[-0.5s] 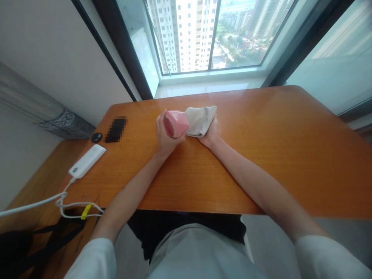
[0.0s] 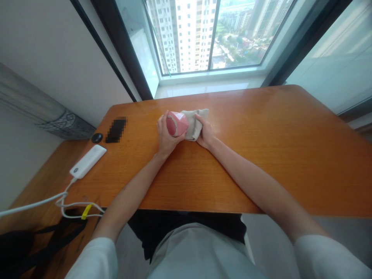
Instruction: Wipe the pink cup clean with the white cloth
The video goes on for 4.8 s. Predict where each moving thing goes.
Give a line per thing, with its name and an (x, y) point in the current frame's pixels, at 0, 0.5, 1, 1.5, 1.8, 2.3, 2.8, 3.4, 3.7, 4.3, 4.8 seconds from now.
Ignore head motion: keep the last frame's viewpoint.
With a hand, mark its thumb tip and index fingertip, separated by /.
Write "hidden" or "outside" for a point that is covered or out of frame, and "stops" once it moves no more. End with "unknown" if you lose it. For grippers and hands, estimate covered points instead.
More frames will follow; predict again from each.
pink faceted cup: (177, 124) (183, 125) (184, 128) stops
left hand: (187, 133)/(167, 112) (191, 136)/(173, 112) (191, 143)/(180, 115) (188, 143)/(184, 121) (190, 139)/(182, 119) (190, 144)/(181, 116) (190, 146)/(182, 119) (190, 143)/(182, 118) (191, 143)/(182, 118) (191, 142)/(182, 118) (189, 137)/(182, 119)
right hand: (192, 113)/(189, 116) (192, 114)/(187, 118) (187, 118)/(187, 122) (191, 115)/(192, 125) stops

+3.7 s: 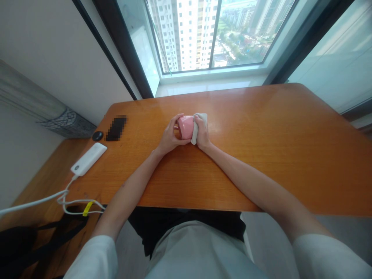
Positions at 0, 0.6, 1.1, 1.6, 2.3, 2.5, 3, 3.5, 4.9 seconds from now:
left hand: (191, 141)/(182, 116) (191, 140)/(182, 116) (189, 136)/(182, 117) (188, 131)/(183, 120) (174, 120)/(177, 118) (178, 130)/(179, 114) (183, 146)/(185, 119) (189, 146)/(186, 119) (190, 144)/(183, 119)

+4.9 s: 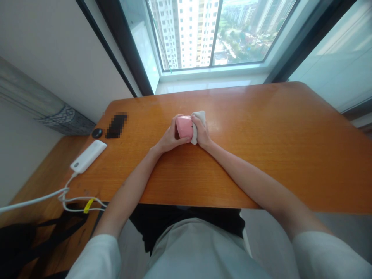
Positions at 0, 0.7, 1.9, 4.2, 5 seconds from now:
left hand: (191, 141)/(184, 116) (190, 145)/(187, 118) (191, 149)/(186, 115) (189, 148)/(183, 114) (185, 134)/(182, 114)

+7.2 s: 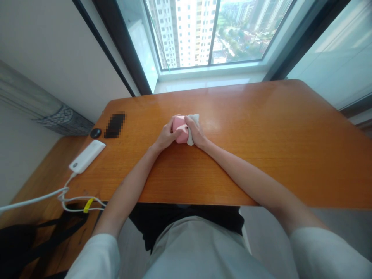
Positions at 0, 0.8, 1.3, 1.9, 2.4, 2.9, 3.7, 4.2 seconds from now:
left hand: (184, 133)/(182, 117) (190, 145)/(182, 114) (187, 137)/(181, 112) (190, 142)/(182, 113) (186, 137)/(180, 111) (191, 141)/(183, 114) (189, 145)/(183, 114) (185, 130)/(182, 119)

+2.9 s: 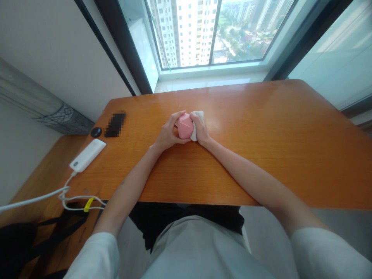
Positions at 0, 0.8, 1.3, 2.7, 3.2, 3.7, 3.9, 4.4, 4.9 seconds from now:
left hand: (191, 141)/(184, 113) (190, 144)/(184, 113) (186, 129)/(183, 119) (185, 125)/(183, 124) (176, 121)/(182, 116) (190, 144)/(186, 115) (192, 143)/(184, 114) (190, 144)/(182, 111) (191, 144)/(185, 115)
right hand: (189, 110)/(191, 122) (189, 110)/(191, 122) (187, 113)/(190, 125) (186, 114)/(190, 126) (184, 116)/(189, 128) (190, 110)/(192, 122) (190, 111)/(191, 123) (189, 111)/(191, 122) (192, 109)/(192, 121)

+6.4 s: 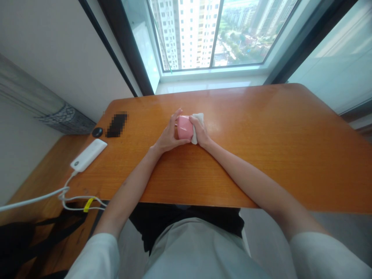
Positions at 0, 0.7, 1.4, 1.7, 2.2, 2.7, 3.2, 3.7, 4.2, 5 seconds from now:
left hand: (189, 145)/(182, 111) (193, 145)/(186, 116) (190, 148)/(184, 114) (191, 143)/(184, 116) (189, 150)/(184, 114) (189, 136)/(184, 118) (189, 148)/(184, 116) (189, 136)/(184, 118) (189, 146)/(186, 117) (190, 148)/(183, 113)

